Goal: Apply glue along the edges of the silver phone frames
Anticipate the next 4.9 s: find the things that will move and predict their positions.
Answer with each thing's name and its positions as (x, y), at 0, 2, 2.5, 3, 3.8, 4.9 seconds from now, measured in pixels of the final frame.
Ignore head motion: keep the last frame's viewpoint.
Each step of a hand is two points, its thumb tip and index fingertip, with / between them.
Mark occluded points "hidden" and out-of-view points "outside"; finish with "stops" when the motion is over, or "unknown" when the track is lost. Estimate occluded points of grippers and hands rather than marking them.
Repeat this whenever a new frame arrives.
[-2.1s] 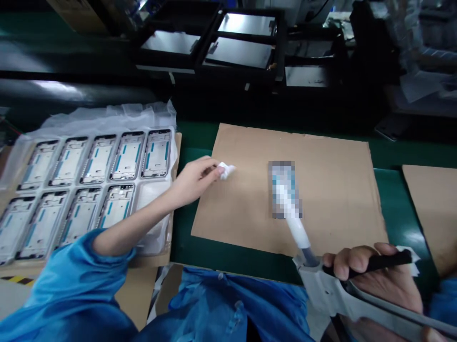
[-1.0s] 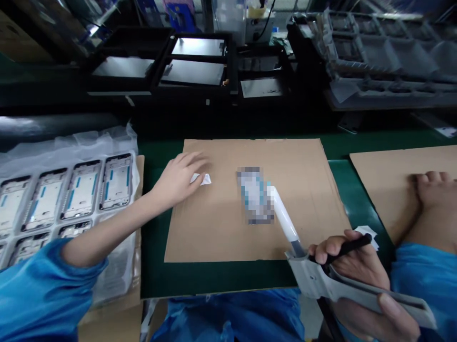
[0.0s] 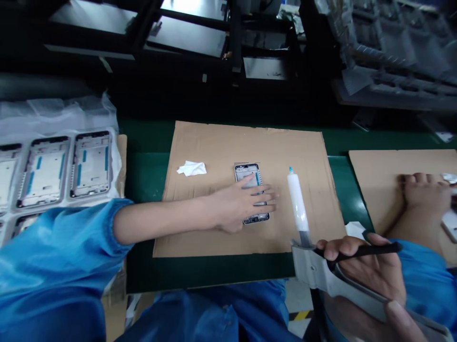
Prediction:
silver phone frame: (251, 193) (244, 206) stops
left hand: (245, 223)/(274, 212) (239, 194)/(235, 177) stops

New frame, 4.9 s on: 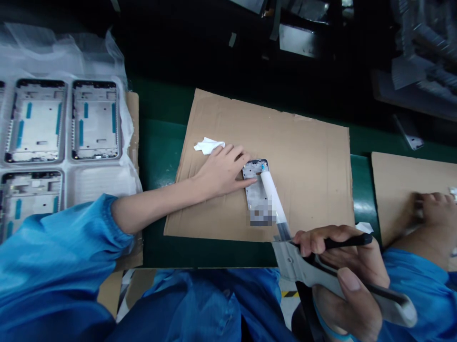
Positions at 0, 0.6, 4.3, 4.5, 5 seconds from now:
grey glue gun with white cartridge: (293, 263) (293, 264) (315, 269) (321, 273) (300, 267)
silver phone frame: (260, 192) (259, 193) (308, 80) stops
silver phone frame: (96, 120) (96, 120) (132, 118) (246, 202) (259, 192)
left hand: (257, 180)/(252, 163) (257, 180)/(252, 164) (116, 124)/(120, 109) (245, 181)/(243, 164) (261, 186)/(253, 163)
right hand: (345, 270)/(333, 243) (344, 272)/(333, 245) (389, 289)/(377, 252) (391, 284)/(380, 254) (347, 259)/(335, 246)

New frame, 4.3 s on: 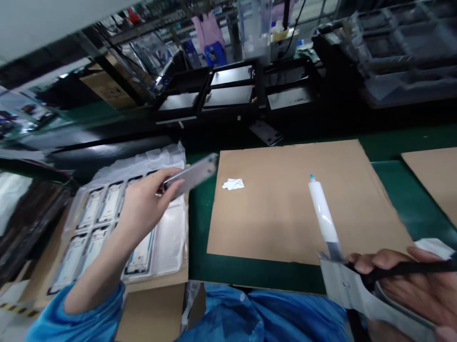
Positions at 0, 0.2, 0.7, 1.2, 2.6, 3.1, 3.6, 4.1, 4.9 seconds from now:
grey glue gun with white cartridge: (344, 283) (347, 284) (316, 273) (310, 263) hidden (362, 315) (339, 293) (304, 259) (303, 259)
silver phone frame: (190, 177) (261, 218) (280, 213) stops
left hand: (184, 181)/(186, 174) (256, 202)/(256, 190) (281, 207)/(272, 189) (281, 208)/(277, 189) stops
right hand: (442, 306)/(416, 259) (433, 294)/(410, 258) (365, 264)/(345, 249) (356, 261)/(339, 244) unknown

